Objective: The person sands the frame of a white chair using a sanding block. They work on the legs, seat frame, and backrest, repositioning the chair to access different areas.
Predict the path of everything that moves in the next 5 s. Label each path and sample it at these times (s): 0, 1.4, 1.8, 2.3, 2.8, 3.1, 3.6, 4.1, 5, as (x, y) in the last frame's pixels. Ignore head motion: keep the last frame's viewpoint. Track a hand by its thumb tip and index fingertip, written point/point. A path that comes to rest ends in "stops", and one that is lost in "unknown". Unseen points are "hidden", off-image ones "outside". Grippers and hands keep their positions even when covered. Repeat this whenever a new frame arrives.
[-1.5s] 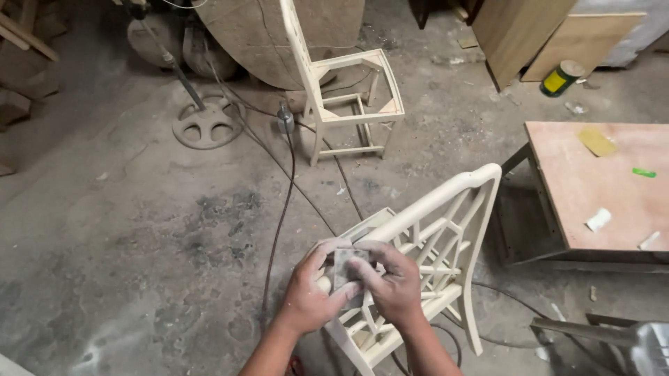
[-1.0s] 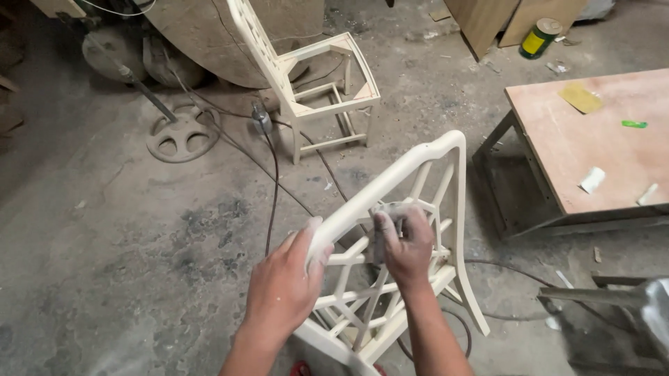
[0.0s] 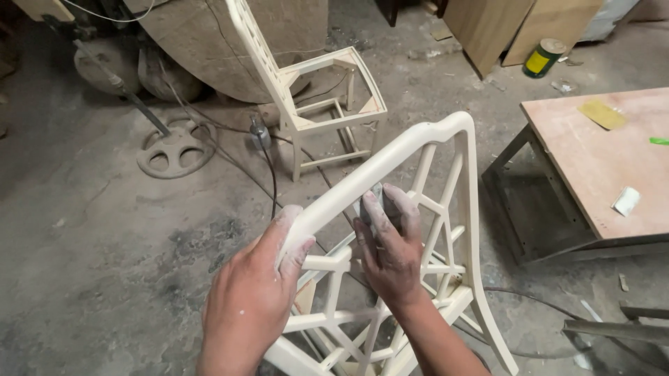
white lattice-back chair frame: (374, 292) (362, 284) (362, 284) (361, 282) (366, 284) (368, 283) (381, 282) (387, 277) (379, 261)
grey sanding block: (374, 209) (367, 202) (353, 201) (356, 217) (351, 203) (355, 208) (388, 193) (406, 194) (396, 220)
left hand: (306, 247)/(293, 206) (291, 227)/(277, 194) (290, 224)/(277, 195) (286, 222)/(276, 191) (291, 226)/(278, 196) (289, 230)/(280, 200) (285, 228)/(276, 198) (283, 228)/(277, 197) (261, 210)/(259, 187)
right hand: (361, 220)/(368, 196) (350, 206)/(348, 191) (347, 216)/(348, 192) (349, 229)/(351, 209) (347, 224)/(350, 201) (351, 227)/(353, 208) (389, 216)/(382, 190) (400, 209)/(399, 178) (392, 247)/(385, 215)

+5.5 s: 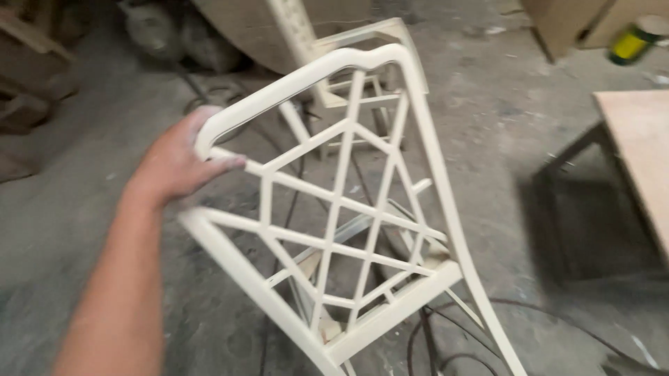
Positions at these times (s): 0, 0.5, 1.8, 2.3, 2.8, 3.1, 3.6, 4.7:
white lattice-back chair frame: (350, 261) (344, 257) (333, 308) outside outside outside outside outside
grey sanding block: (403, 279) (415, 331) (313, 222) (352, 263) (486, 360) (451, 285) outside (407, 351)
left hand: (242, 161)/(225, 111) (222, 128)/(231, 118) (231, 198)/(248, 167) (288, 279)/(296, 229) (308, 335)/(310, 268) (322, 354)/(321, 282) outside/(331, 298) outside/(335, 301)

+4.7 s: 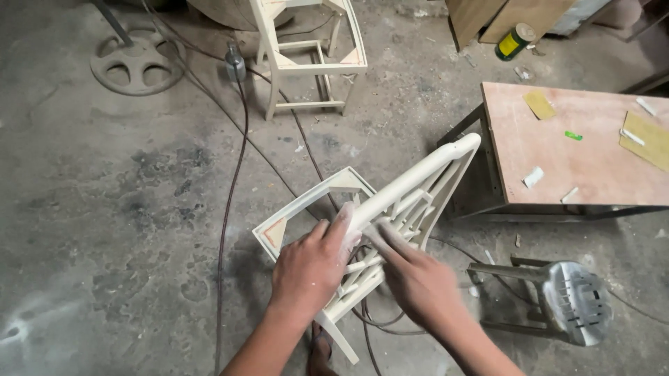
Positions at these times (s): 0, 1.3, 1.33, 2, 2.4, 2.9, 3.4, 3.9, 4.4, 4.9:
white lattice-back chair frame: (364, 256) (382, 252) (383, 250) (383, 240) (377, 230) (367, 211) (356, 205) (350, 226) (373, 280) (435, 356)
grey sanding block: (380, 232) (429, 221) (418, 209) (420, 201) (396, 276) (363, 265) (361, 259) (369, 294) (453, 366) outside
left hand: (353, 242)/(349, 205) (354, 247)/(349, 210) (355, 248)/(349, 210) (351, 245)/(347, 204) (329, 218)/(322, 185) (308, 183)/(305, 156) (299, 167)/(298, 144) (319, 193)/(315, 164) (370, 330)/(383, 274) outside
right hand: (385, 265)/(370, 238) (433, 258)/(415, 218) (428, 249)/(410, 209) (417, 224)/(406, 196) (387, 292)/(384, 271) (366, 272)/(360, 270) (363, 278)/(359, 267) (372, 305)/(378, 290) outside outside

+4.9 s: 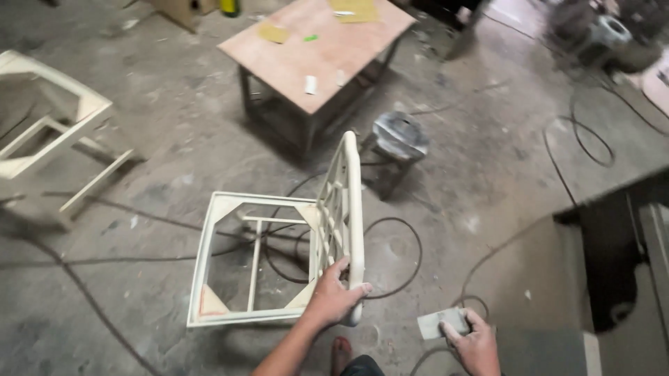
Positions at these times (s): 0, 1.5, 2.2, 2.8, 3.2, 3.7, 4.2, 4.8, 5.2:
white lattice-back chair frame: (308, 249) (383, 244) (374, 247) (369, 245) (376, 242) (380, 246) stops
grey sanding block: (441, 324) (440, 284) (441, 284) (441, 274) (443, 302) (431, 306) (434, 308) (428, 283) (446, 301)
left hand: (370, 287)/(347, 259) (432, 205)/(410, 181) (432, 208)/(410, 186) (431, 208)/(410, 189) (436, 208)/(414, 188) (434, 207)/(410, 187) (433, 207)/(408, 185) stops
right hand: (443, 324)/(451, 323) (432, 281)/(442, 274) (430, 281)/(443, 280) (433, 273)/(444, 275) (429, 298)/(447, 293) (416, 288)/(429, 285) (417, 291)/(430, 288) (415, 274)/(434, 271) (428, 295)/(438, 287)

